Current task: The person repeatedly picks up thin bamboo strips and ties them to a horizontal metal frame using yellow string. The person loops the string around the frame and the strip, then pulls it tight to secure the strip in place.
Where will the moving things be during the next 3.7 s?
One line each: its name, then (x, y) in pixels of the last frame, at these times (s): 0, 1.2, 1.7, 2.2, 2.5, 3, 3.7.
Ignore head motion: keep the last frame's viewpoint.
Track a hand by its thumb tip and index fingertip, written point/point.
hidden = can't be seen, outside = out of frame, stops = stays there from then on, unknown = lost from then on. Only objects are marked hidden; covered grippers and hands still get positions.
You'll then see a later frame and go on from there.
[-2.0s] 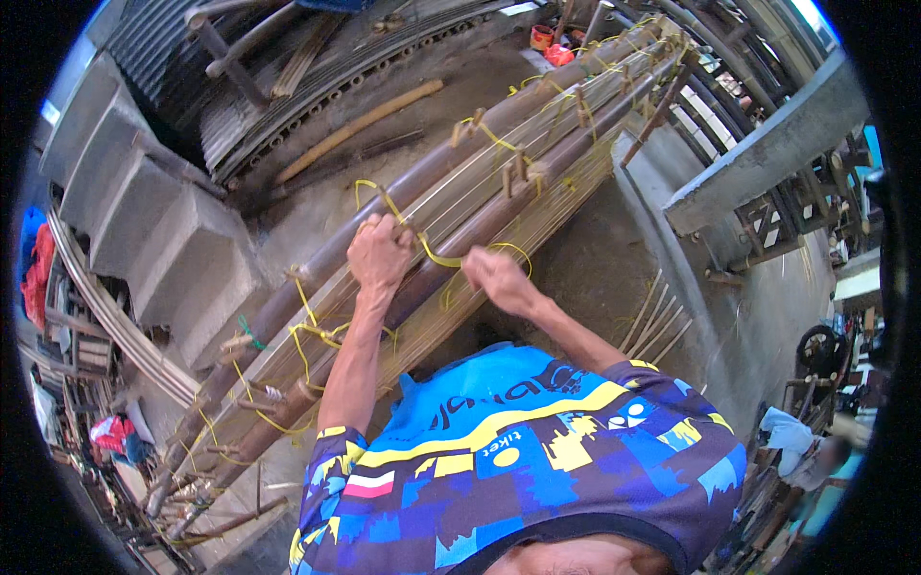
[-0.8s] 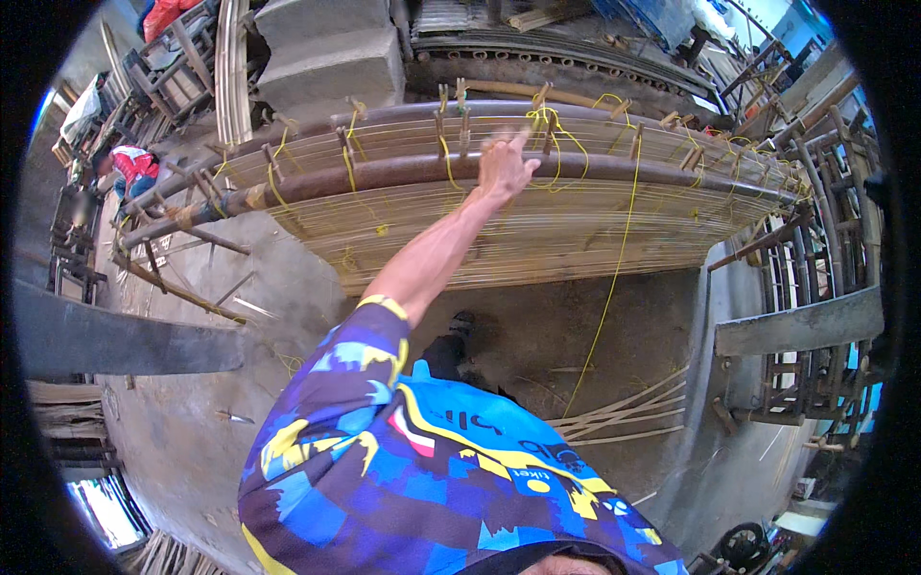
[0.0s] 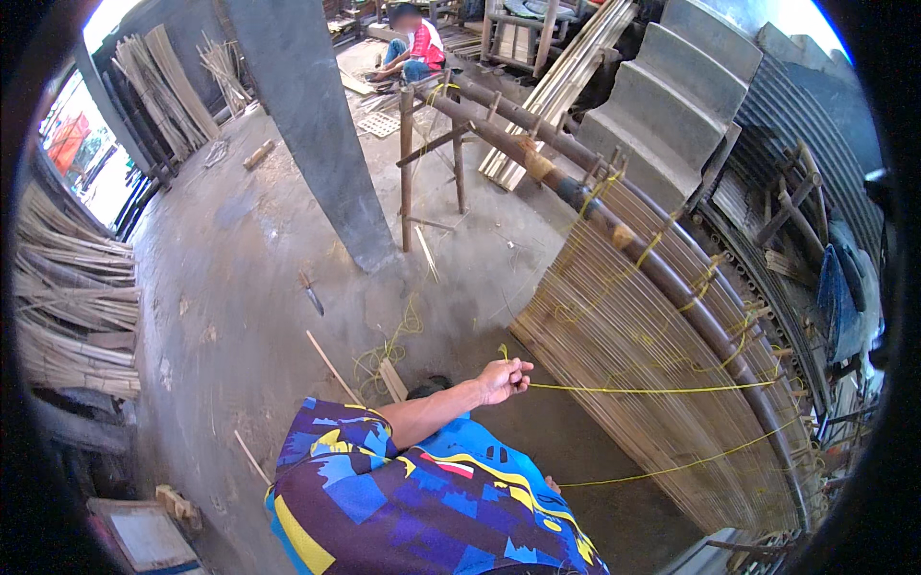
long thin bamboo strip: hidden (442, 508) (461, 516) (490, 539) (490, 537) (497, 542) outside
yellow string: (633, 390) (636, 401) (659, 385) (664, 390) (664, 384) (664, 384) hidden
left hand: (518, 357)/(530, 366) (484, 429)/(480, 413) (587, 435)/(577, 426) (574, 440)/(563, 432) (566, 443)/(563, 437) (554, 452)/(555, 449) (551, 496)/(555, 498)
right hand: (556, 470)/(546, 477) (429, 493)/(425, 490) (450, 482)/(446, 481) (458, 480)/(453, 480) (455, 478)/(451, 479) (453, 491)/(448, 493) (593, 572)/outside

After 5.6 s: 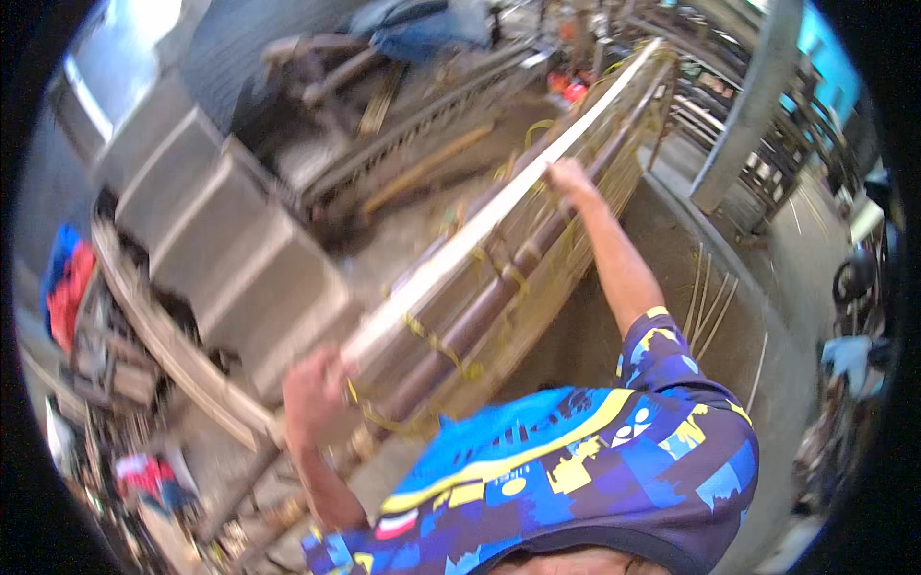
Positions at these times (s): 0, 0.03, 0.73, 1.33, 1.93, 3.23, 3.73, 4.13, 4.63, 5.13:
long thin bamboo strip: (497, 208) (499, 206) (477, 220) (472, 212) (462, 240) (478, 221) stops
yellow string: hidden hidden (372, 405) (372, 405) (339, 369) (338, 351) (349, 368) stops
yellow string: hidden hidden (424, 333) (424, 333) (424, 333) (424, 333) (372, 267) (391, 300) (414, 303) (409, 296)
left hand: (360, 377)/(348, 359) (352, 364)/(343, 353) (326, 384)/(307, 360) (335, 380)/(324, 372) (351, 364)/(351, 354) (332, 294)/(336, 305) (411, 285)/(401, 299) (395, 280)/(396, 298) (387, 248)/(379, 256) (282, 423)/(280, 407)
right hand: (542, 164)/(548, 167) (544, 162)/(553, 160) (415, 303)/(401, 288) (385, 327)/(375, 313) (377, 376)/(387, 373) (394, 423)/(395, 417) (306, 253)/(319, 251) (387, 295)/(392, 298) (458, 396)/(461, 389) (358, 470)/(368, 465)

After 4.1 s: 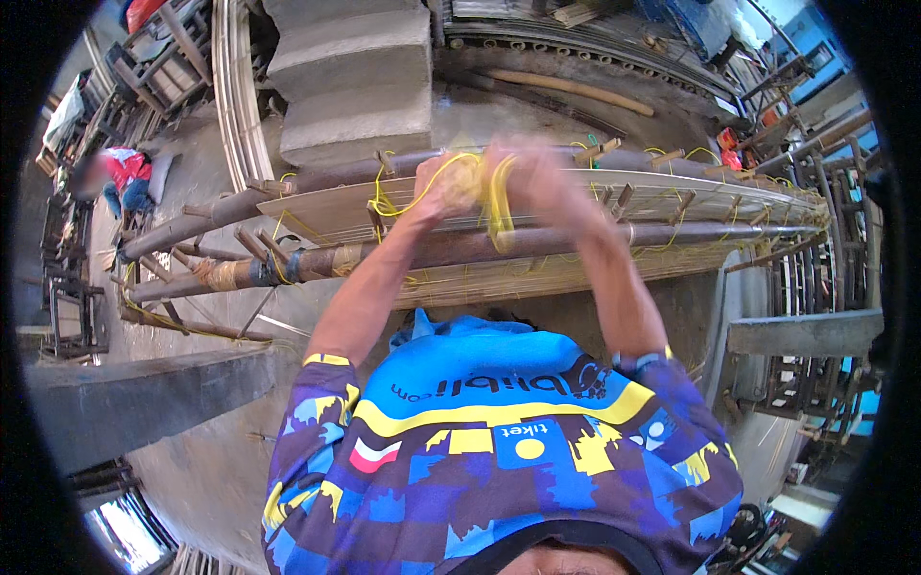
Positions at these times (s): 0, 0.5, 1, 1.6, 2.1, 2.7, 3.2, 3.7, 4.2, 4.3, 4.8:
yellow string with tangled end: (276, 230) (278, 240) (281, 250) (238, 135) (245, 208) (331, 269) (489, 249) (415, 258) (439, 290) (450, 288) (410, 338)
left hand: (490, 162)/(474, 177) (500, 126)/(486, 126) (272, 210)/(282, 192) (302, 185)/(299, 203) (288, 192)/(294, 206) (309, 136)/(300, 151) (464, 263)/(462, 260) (415, 270)/(421, 263) (423, 302)/(422, 302) (428, 304)/(425, 304) (475, 363)/(470, 354)
right hand: (483, 176)/(484, 181) (447, 301)/(454, 297) (307, 298)/(319, 299) (199, 36)/(207, 39) (245, 218)/(258, 224) (326, 269)/(312, 285) (544, 213)/(516, 201) (441, 267)/(445, 245) (495, 241)/(488, 249) (567, 211)/(557, 211) (718, 209)/(712, 202)

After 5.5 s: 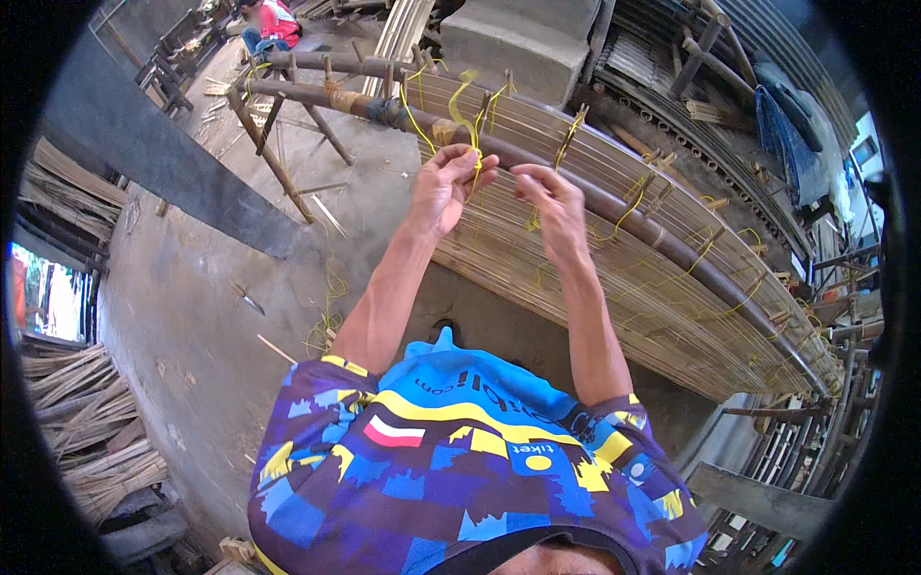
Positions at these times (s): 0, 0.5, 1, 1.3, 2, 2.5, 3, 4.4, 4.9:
yellow string: hidden hidden (631, 208) (631, 208) (631, 208) (631, 208) (631, 208) (605, 109) (645, 179)
yellow string with tangled end: (472, 155) (447, 156) (477, 160) (492, 163) (500, 199) (524, 282) (431, 72) stops
left hand: (472, 156)/(474, 153) (434, 158)/(440, 159) (464, 151)/(465, 152) (480, 152)/(479, 154) (495, 195)/(498, 182) (586, 346)/(573, 339) (656, 466)/(650, 462) (636, 174)/(618, 178) (658, 152)/(653, 162)
right hand: (524, 177)/(516, 173) (458, 165)/(454, 167) (493, 163)/(499, 159) (504, 170)/(509, 165) (589, 147)/(578, 146) (681, 298)/(676, 289) (718, 360)/(729, 347) (650, 86)/(656, 91) (600, 216)/(598, 207)

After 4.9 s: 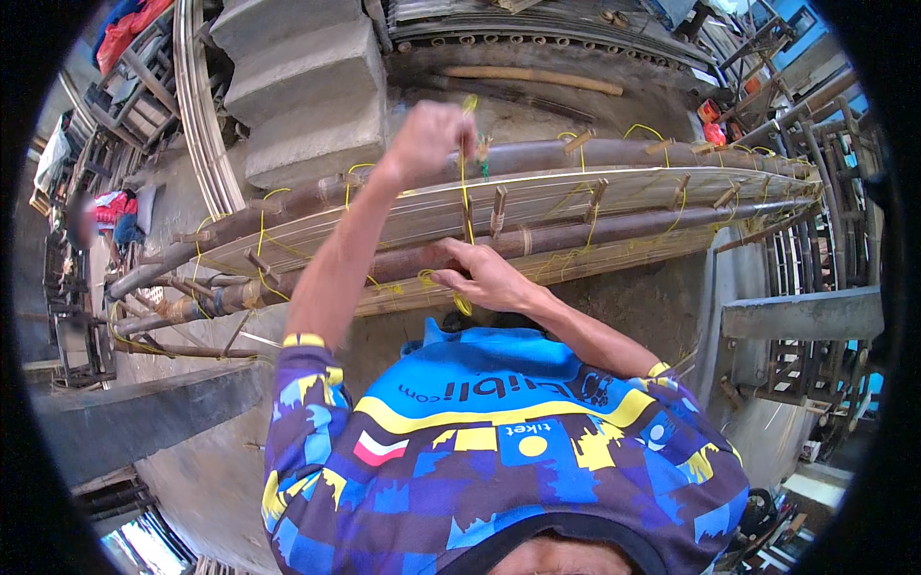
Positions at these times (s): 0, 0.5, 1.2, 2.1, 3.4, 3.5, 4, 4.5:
yellow string: (590, 208) (580, 166) (512, 168) (591, 174) stops
yellow string: (679, 201) (679, 201) (679, 201) (679, 201) (686, 172) (693, 174) (722, 179) (722, 179)
yellow string: hidden hidden hidden (730, 183) (730, 183) (730, 183) (744, 196) (709, 138)
left hand: (470, 130)/(472, 142) (562, 185)/(556, 183) (569, 151)/(550, 163) (569, 31)/(555, 32) (567, 41)/(567, 44) (544, 1)/(539, 1) (703, 181)/(692, 175) (705, 159)/(688, 164)
right hand: (439, 280)/(434, 265) (582, 218)/(589, 223) (564, 233)/(560, 233) (660, 254)/(663, 255) (726, 237)/(724, 241) (713, 266)/(709, 268) (751, 158)/(741, 168) (718, 126)/(714, 135)

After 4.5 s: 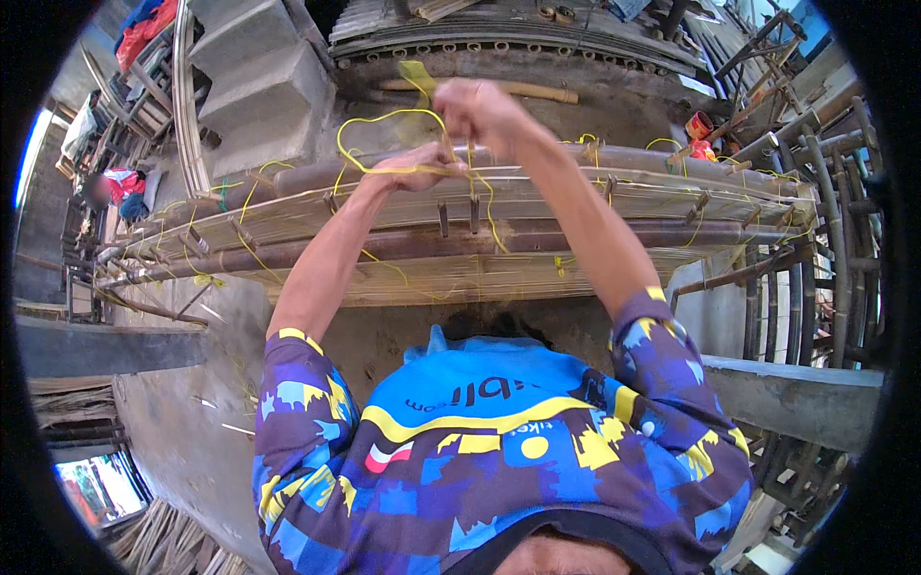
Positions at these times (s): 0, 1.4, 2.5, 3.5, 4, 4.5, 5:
yellow string: (410, 129) (420, 163) (395, 175) (357, 176) (298, 175) (335, 214) (335, 214)
long yellow string: (597, 165) (597, 165) (597, 165) (597, 165) (597, 165) (361, 114) (463, 114)
left hand: (467, 160)/(454, 170) (400, 81)/(393, 81) (381, 172)/(374, 173) (344, 145)/(342, 153) (303, 91)/(324, 88) (257, 109)/(266, 99) (186, 122)/(212, 75)
right hand: (445, 106)/(441, 121) (520, 186)/(528, 199) (427, 180)/(432, 181) (364, 184)/(370, 182) (421, 179)/(426, 178) (400, 150)/(407, 149) (453, 8)/(458, 18)

